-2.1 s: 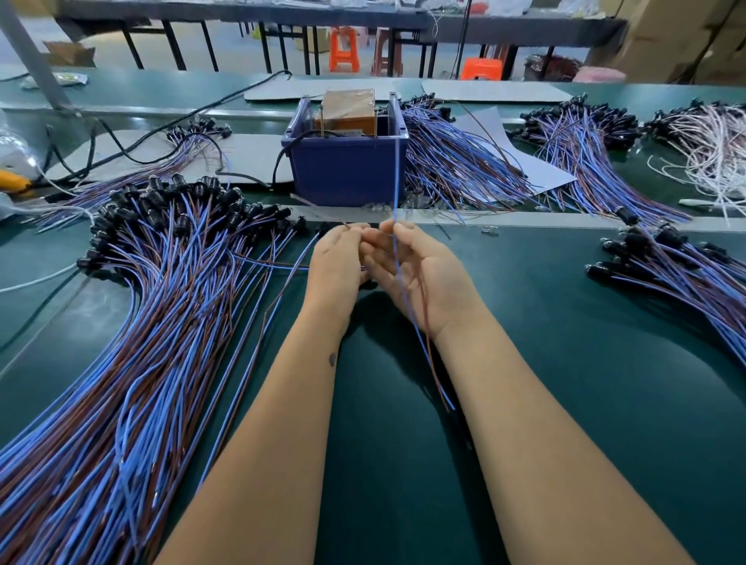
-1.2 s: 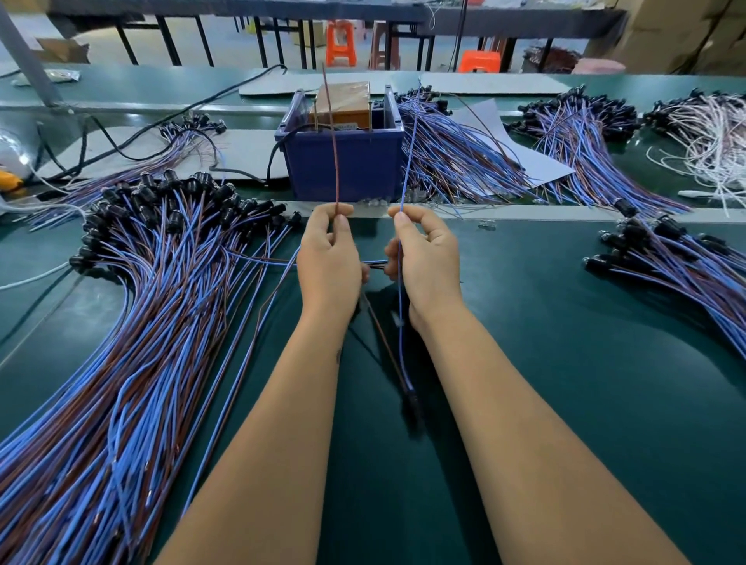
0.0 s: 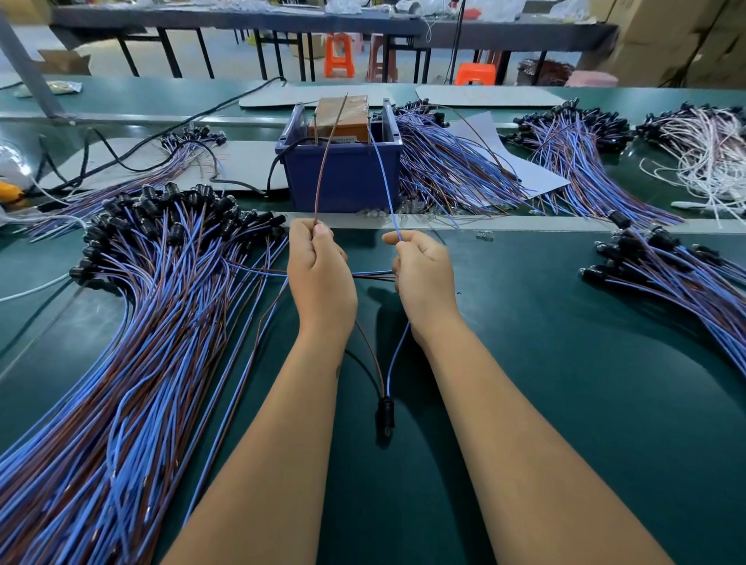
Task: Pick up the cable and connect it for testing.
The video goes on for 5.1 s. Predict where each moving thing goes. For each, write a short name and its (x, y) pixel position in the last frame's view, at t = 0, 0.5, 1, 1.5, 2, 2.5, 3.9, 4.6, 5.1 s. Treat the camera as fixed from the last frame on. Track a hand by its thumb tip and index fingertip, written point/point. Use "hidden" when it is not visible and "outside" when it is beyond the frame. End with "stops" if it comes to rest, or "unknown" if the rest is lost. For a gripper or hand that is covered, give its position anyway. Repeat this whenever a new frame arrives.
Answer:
blue and brown cable with bulb socket: (407, 280) (405, 279) (404, 283) (404, 283) (385, 282) (355, 263) outside hidden hidden
left hand: (317, 233)/(331, 244) (306, 239)/(323, 237) (302, 240)/(319, 237) (300, 238)/(316, 234) (358, 239)/(378, 238) (335, 232)/(339, 241) outside (425, 253)/(448, 256) (357, 255)/(371, 255)
right hand: (403, 251)/(383, 241) (402, 251)/(382, 240) (404, 252)/(385, 240) (406, 254)/(389, 240) (380, 245)/(383, 241) (352, 272)/(349, 235) (729, 232)/(712, 238) (437, 268)/(427, 236) (377, 268)/(375, 265)

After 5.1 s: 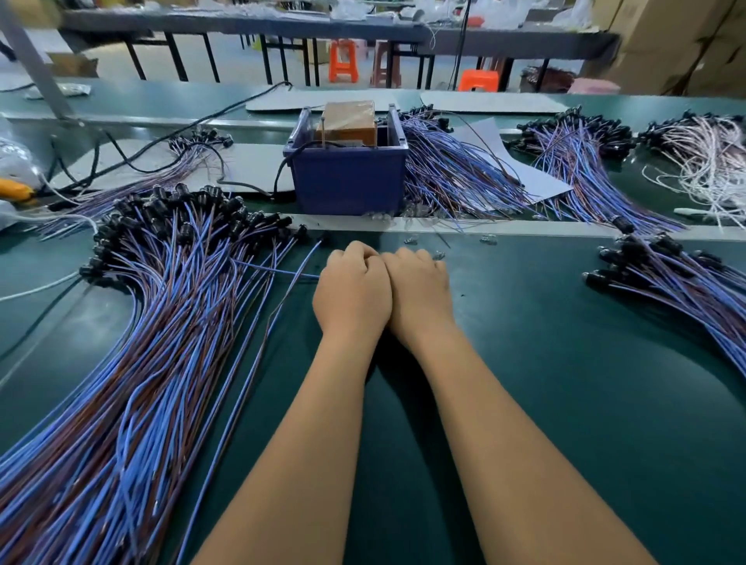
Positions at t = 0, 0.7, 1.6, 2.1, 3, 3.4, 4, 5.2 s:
blue and brown cable with bulb socket: (252, 367) (240, 352) (343, 244) (370, 254) (389, 285) (408, 287) (406, 281) (400, 281)
left hand: (362, 256)/(376, 257) (307, 281)/(307, 260) (424, 294)/(446, 287) (333, 227)/(354, 229) (359, 238)/(363, 244) (342, 239)/(355, 241) (319, 229)/(331, 233) (313, 227)/(328, 229)
right hand: (382, 270)/(380, 267) (382, 269)/(379, 270) (399, 259)/(385, 239) (382, 275)/(367, 261) (381, 256)/(368, 264) (403, 248)/(390, 255) (401, 251)/(390, 242) (399, 254)/(388, 246)

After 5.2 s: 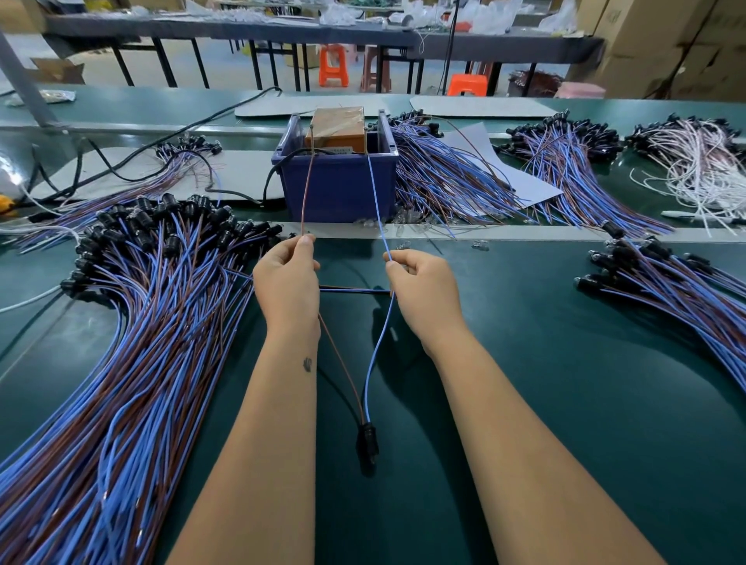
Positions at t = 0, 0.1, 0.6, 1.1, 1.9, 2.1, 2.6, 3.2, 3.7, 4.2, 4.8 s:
blue and brown cable with bulb socket: (392, 294) (392, 294) (390, 293) (390, 290) (395, 290) (395, 290) (376, 284) (362, 267) (490, 250) outside hidden
left hand: (303, 236)/(318, 237) (301, 237)/(316, 238) (306, 238)/(322, 241) (308, 237)/(324, 242) (309, 237)/(327, 242) (308, 237)/(326, 244) (350, 236)/(368, 236) (324, 233)/(324, 244) (440, 292)/(436, 298) (731, 439)/outside (648, 394)/(665, 397)
right hand: (392, 261)/(380, 254) (392, 261)/(381, 254) (393, 261)/(381, 250) (394, 258)/(383, 248) (401, 257)/(389, 247) (401, 256)/(390, 245) (377, 256)/(362, 237) (341, 271)/(336, 242) (493, 226)/(473, 242) (690, 254)/(676, 264) (635, 275)/(637, 249)

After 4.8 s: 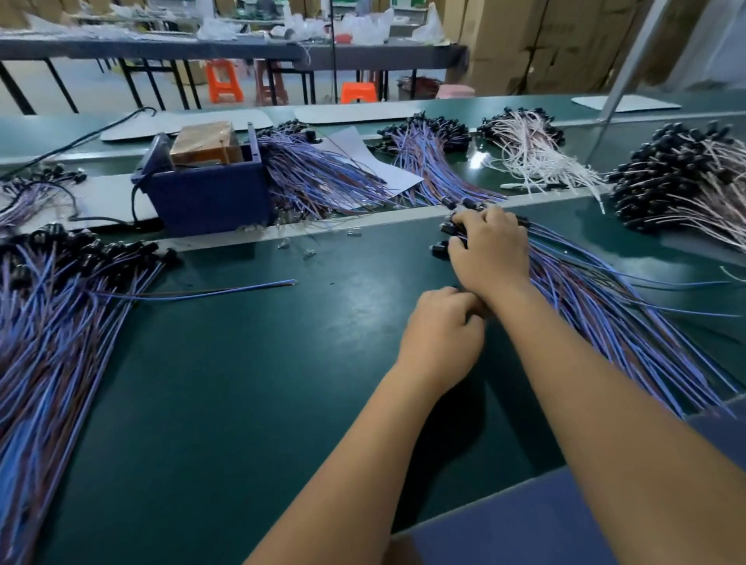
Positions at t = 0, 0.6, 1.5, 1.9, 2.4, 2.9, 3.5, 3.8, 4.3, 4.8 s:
blue and brown cable with bulb socket: hidden hidden (108, 379) (125, 323) (184, 307) (229, 321) (246, 241) (214, 243) (230, 278) (250, 279)
left hand: (466, 320)/(483, 321) (200, 270)/(215, 262) (136, 296)/(122, 267) (162, 225)/(171, 210) (288, 234)/(282, 217) (210, 190)/(187, 169) (191, 222)/(220, 228) (211, 241)/(249, 243) (232, 252)/(249, 248) (249, 255)/(260, 265)
right hand: (458, 234)/(459, 214) (233, 265)/(221, 259) (218, 294)/(219, 298) (208, 265)/(199, 280) unknown

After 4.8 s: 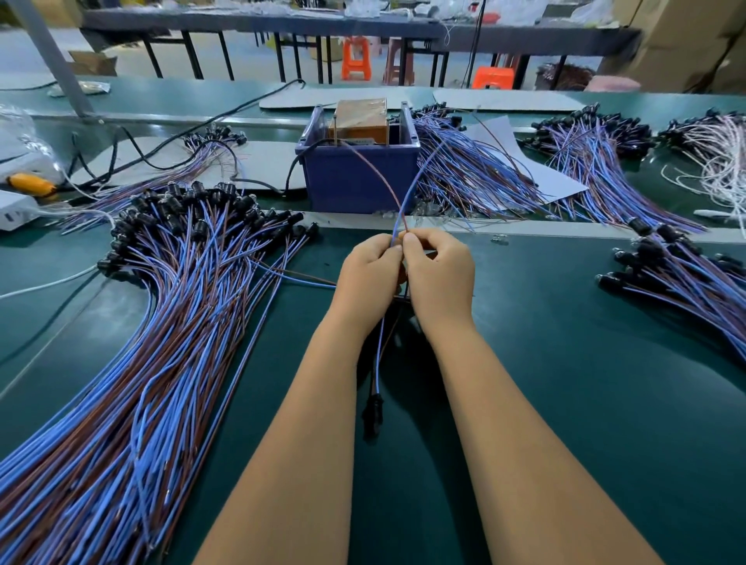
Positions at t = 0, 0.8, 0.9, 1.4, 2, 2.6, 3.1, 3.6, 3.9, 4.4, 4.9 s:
blue and brown cable with bulb socket: (394, 274) (356, 290) (359, 287) (355, 289) (349, 286) (350, 289) (372, 288) (341, 282) (334, 261) (367, 239) (384, 231)
left hand: (397, 248)/(411, 262) (332, 224)/(356, 240) (337, 226)/(359, 239) (340, 232)/(356, 231) (328, 228)/(343, 226) (331, 227)/(346, 225) (370, 222)/(388, 221) (346, 220)/(356, 218) (324, 221)/(332, 225) (310, 220)/(320, 223) (313, 215)/(321, 224)
right hand: (411, 236)/(398, 233) (414, 237)/(403, 243) (415, 236)/(403, 241) (421, 235)/(410, 241) (431, 236)/(421, 242) (433, 238)/(420, 244) (382, 242)/(374, 242) (361, 272)/(354, 230) (357, 244)/(344, 230) (422, 225)/(404, 215) (470, 218)/(439, 221)

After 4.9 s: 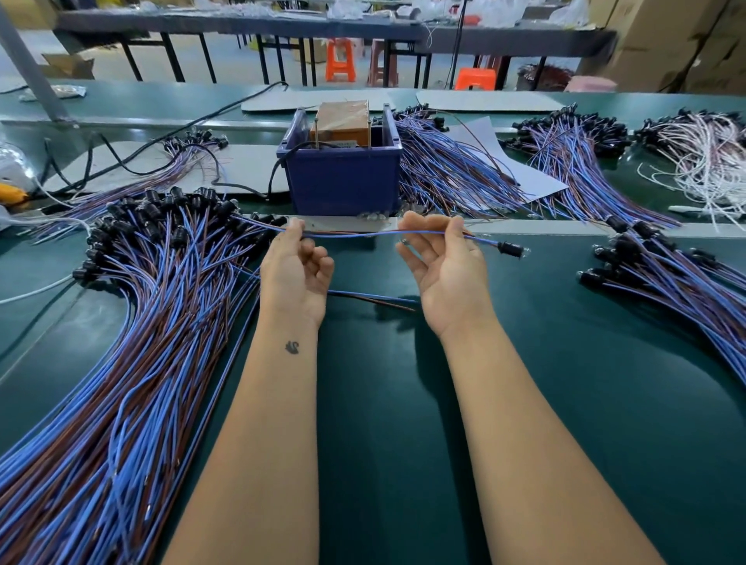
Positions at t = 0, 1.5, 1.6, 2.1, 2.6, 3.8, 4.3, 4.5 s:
blue and brown cable with bulb socket: hidden hidden hidden hidden hidden (332, 257) (438, 278) (443, 282)
left hand: (296, 219)/(304, 228) (519, 309)/(551, 311) (441, 281)/(473, 281) (358, 260)/(379, 252) (276, 275)/(277, 257) (330, 193)/(333, 190) (436, 268)/(443, 308) (380, 235)/(395, 265)
right hand: (452, 219)/(421, 223) (559, 266)/(567, 233) (494, 266)/(494, 240) (383, 297)/(379, 299) (353, 293)/(355, 293) (366, 258)/(346, 257) (428, 232)/(407, 228) (423, 231)/(409, 221)

